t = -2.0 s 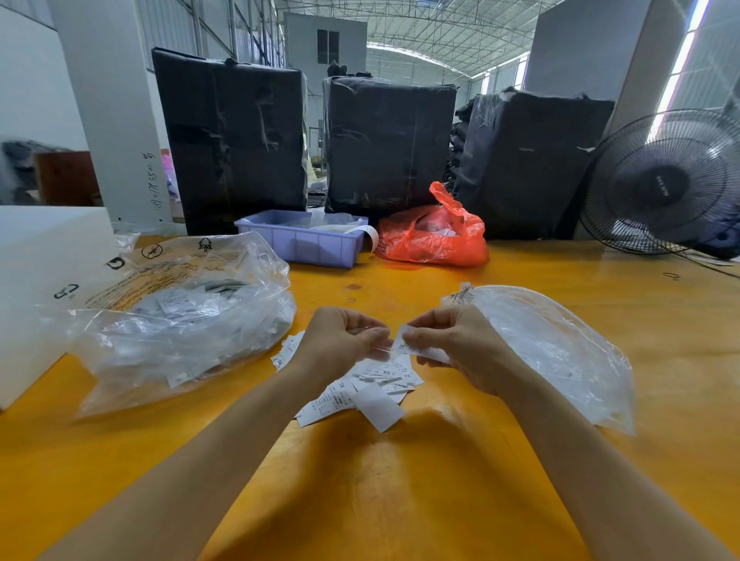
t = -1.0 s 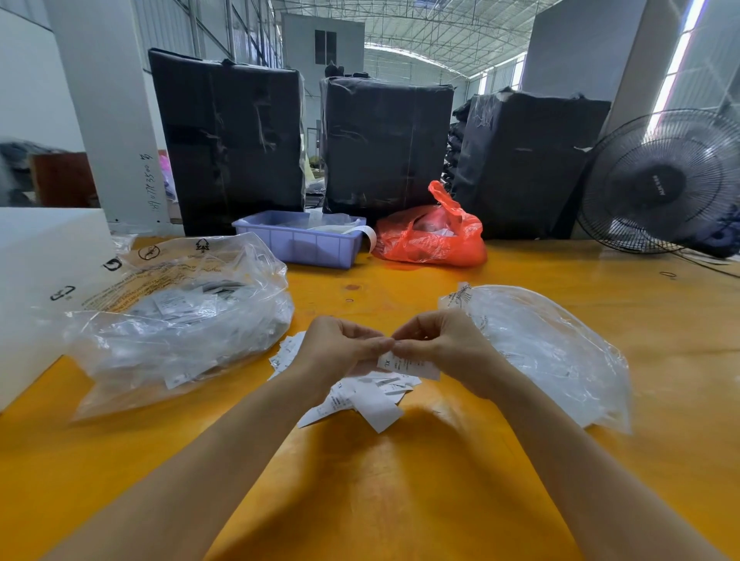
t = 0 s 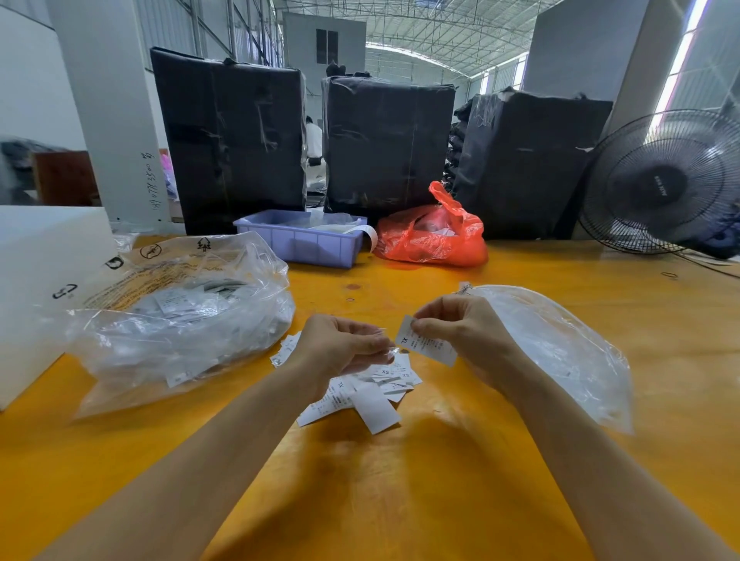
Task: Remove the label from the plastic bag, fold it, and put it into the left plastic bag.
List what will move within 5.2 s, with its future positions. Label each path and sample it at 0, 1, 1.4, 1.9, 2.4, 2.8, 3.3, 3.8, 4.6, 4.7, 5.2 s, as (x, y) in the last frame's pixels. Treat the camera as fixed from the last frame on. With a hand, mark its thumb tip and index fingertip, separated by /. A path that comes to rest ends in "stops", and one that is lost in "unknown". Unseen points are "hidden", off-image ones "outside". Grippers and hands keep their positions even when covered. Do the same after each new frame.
white printed label: (427, 341) (421, 337) (421, 338) (423, 352) (409, 368) (397, 347) (410, 315) (436, 292) (431, 297) stops
small clear plastic sleeve: (392, 349) (390, 345) (389, 344) (391, 347) (392, 361) (386, 340) (385, 326) (399, 332) (400, 329) stops
left hand: (391, 341)/(384, 336) (393, 343)/(385, 331) (396, 345)/(385, 327) (396, 345)/(386, 329) (398, 340)/(394, 343) (388, 336)/(380, 330) (383, 314)/(382, 320) (402, 323)/(398, 325) stops
right hand: (411, 324)/(411, 323) (413, 322)/(413, 322) (413, 330)/(414, 326) (403, 343)/(404, 335) (386, 364)/(393, 334) (394, 335)/(403, 314) (386, 328)/(395, 322) (411, 297)/(418, 291) (403, 302)/(411, 301) stops

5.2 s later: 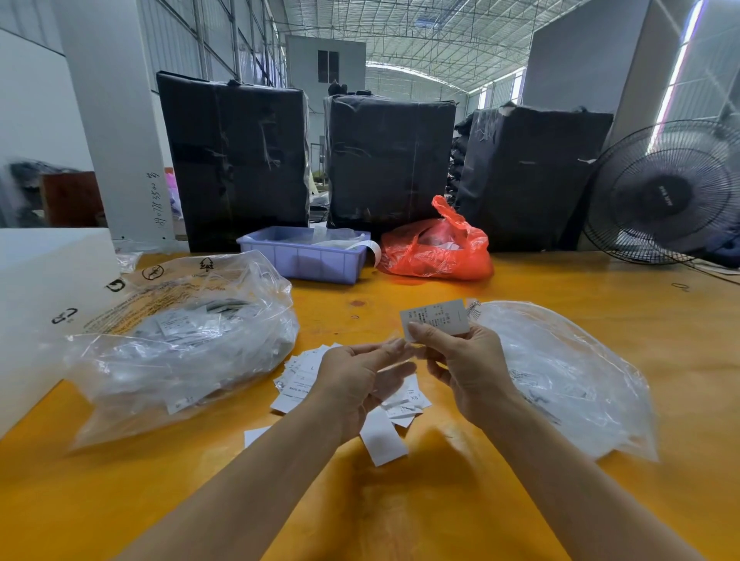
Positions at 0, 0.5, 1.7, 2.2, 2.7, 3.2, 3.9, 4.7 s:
white printed label: (435, 320) (411, 344) (385, 328) hidden hidden hidden hidden hidden
small clear plastic sleeve: (408, 345) (404, 348) (386, 325) hidden hidden hidden hidden hidden
small clear plastic sleeve: hidden hidden hidden hidden hidden (412, 336) (387, 335) (360, 343)
left hand: (408, 342)/(407, 343) (390, 331)/(393, 349) (373, 344)/(369, 338) (150, 338)/(150, 340) (208, 296)/(194, 272) (429, 325)/(411, 336) (399, 354)/(391, 356) (359, 329)/(358, 330)
right hand: (407, 326)/(415, 325) (402, 354)/(396, 353) (440, 320)/(440, 314) (522, 364)/(526, 364) (501, 327)/(523, 335) (393, 328)/(410, 333) (394, 336)/(392, 337) (376, 456)/(382, 428)

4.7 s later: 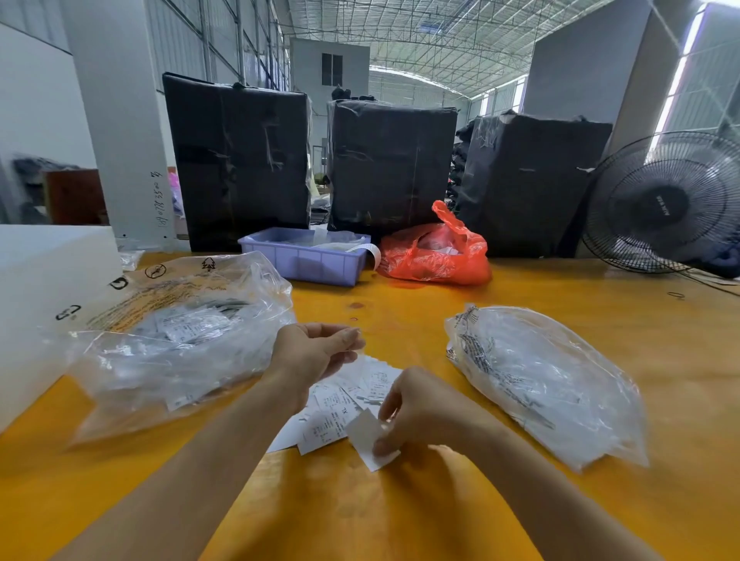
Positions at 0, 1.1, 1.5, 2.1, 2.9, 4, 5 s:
white printed label: (371, 440) (418, 321) (410, 329) (400, 344) (365, 380) hidden hidden
small clear plastic sleeve: (358, 345) (388, 351) (395, 352) (389, 348) (366, 376) hidden hidden
left hand: (358, 331)/(356, 332) (389, 349)/(385, 352) (400, 355)/(398, 359) (385, 334)/(387, 347) (377, 326)/(387, 340) (181, 329)/(160, 336) (305, 322)/(302, 300)
right hand: (372, 456)/(379, 429) (409, 324)/(415, 319) (401, 329)/(407, 327) (393, 343)/(400, 343) (369, 353)/(366, 351) (513, 371)/(530, 372) (524, 348)/(525, 353)

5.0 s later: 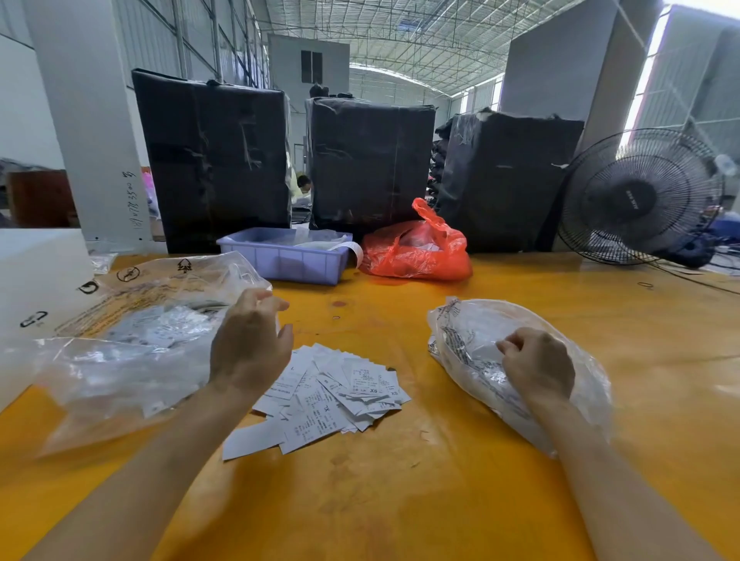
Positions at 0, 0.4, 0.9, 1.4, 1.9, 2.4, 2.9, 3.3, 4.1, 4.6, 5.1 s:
small clear plastic sleeve: hidden hidden (439, 324) (376, 340) (362, 351) (361, 338) (372, 349) (370, 348) (344, 346) (328, 330) (348, 346)
left hand: (285, 321)/(282, 300) (305, 327)/(303, 309) (360, 321)/(353, 333) (383, 373)/(375, 362) (382, 373)/(365, 352) (366, 349)/(362, 348) (374, 357)/(368, 357) (371, 354)/(358, 352) (339, 359)/(338, 342) (336, 327)/(341, 341) (349, 344)/(344, 345)
right hand: (502, 340)/(503, 345) (513, 320)/(505, 318) (446, 301)/(444, 299) (383, 321)/(380, 326) (364, 359)/(368, 349) (364, 354)/(374, 328) (370, 342)/(377, 328) (373, 350)/(379, 343) (353, 390)/(356, 377) (386, 389)/(353, 377) (379, 395)/(351, 375)

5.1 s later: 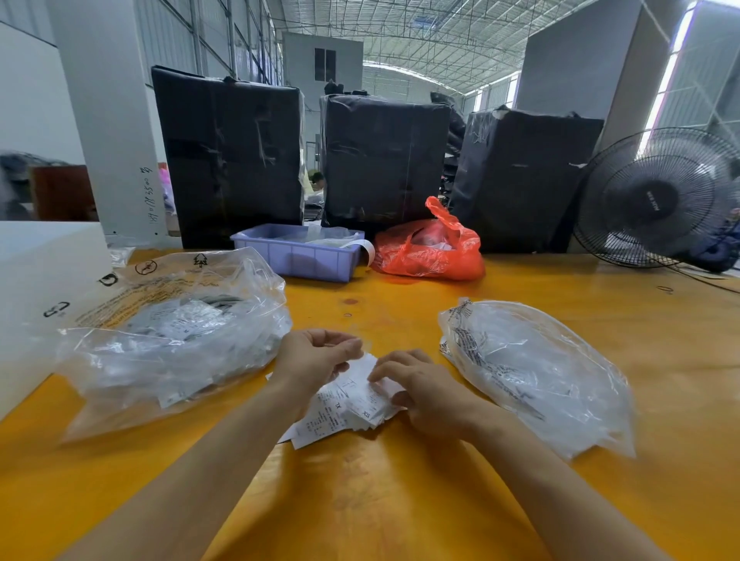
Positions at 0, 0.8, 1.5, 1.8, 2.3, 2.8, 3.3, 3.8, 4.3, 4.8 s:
white printed label: hidden (379, 361) (413, 318) (409, 322) (440, 313) (412, 324) (410, 324) (418, 319) (406, 328) (406, 335)
small clear plastic sleeve: (361, 344) (361, 348) (389, 350) (393, 350) (387, 349) (385, 349) (392, 351) (392, 350) (379, 343) (386, 349)
left hand: (362, 341)/(357, 342) (365, 333)/(357, 337) (389, 349)/(386, 352) (391, 344)/(391, 350) (383, 343)/(383, 345) (383, 346)/(384, 346) (395, 349)/(395, 355) (389, 349)/(389, 352) (389, 352)/(384, 348) (386, 351)/(380, 348)
right hand: (391, 393)/(362, 372) (384, 367)/(379, 377) (403, 325)/(407, 321) (398, 331)/(402, 326) (415, 323)/(421, 321) (408, 319)/(405, 322) (403, 323)/(405, 323) (413, 318)/(414, 317) (401, 328)/(402, 331) (399, 338)/(398, 334)

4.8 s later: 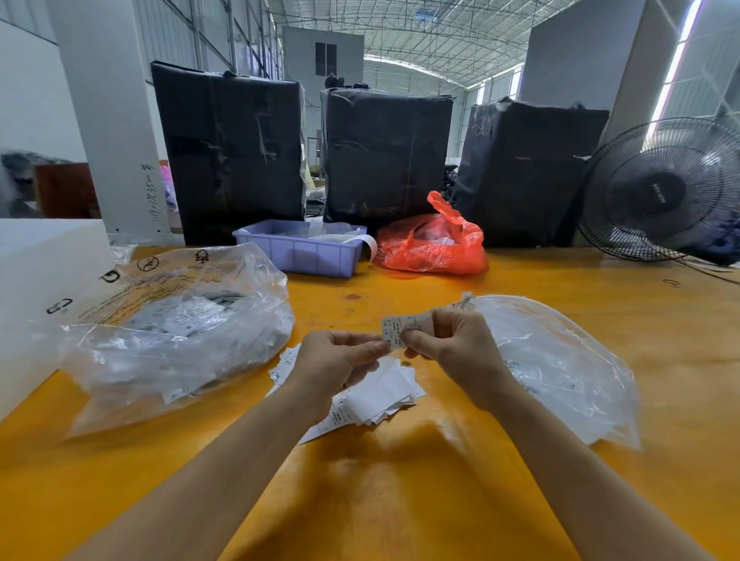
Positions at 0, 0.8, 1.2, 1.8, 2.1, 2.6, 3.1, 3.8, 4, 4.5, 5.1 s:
white printed label: (408, 330) (369, 357) (365, 358) (341, 309) (178, 288) hidden hidden hidden hidden hidden hidden
small clear plastic sleeve: (388, 344) (371, 355) (365, 356) (340, 309) (178, 288) hidden hidden hidden hidden hidden hidden
small clear plastic sleeve: hidden hidden hidden hidden hidden hidden (452, 309) (398, 339) (386, 329) (383, 337) (347, 332)
left hand: (389, 346)/(382, 343) (377, 328)/(371, 334) (377, 321)/(373, 327) (327, 304)/(323, 309) (171, 292)/(160, 291) (179, 293)/(132, 282) (300, 269)/(275, 249) (387, 342)/(385, 338) (384, 323)/(382, 331) (392, 341)/(381, 339) (347, 320)/(342, 321)
right hand: (402, 333)/(400, 329) (381, 334)/(374, 331) (375, 342)/(375, 322) (463, 300)/(457, 304) (498, 364)/(522, 364) (529, 335)/(535, 337) (463, 300)/(467, 294) (480, 295)/(482, 293) (547, 348)/(544, 339) (373, 320)/(377, 313) (342, 420)/(364, 374)

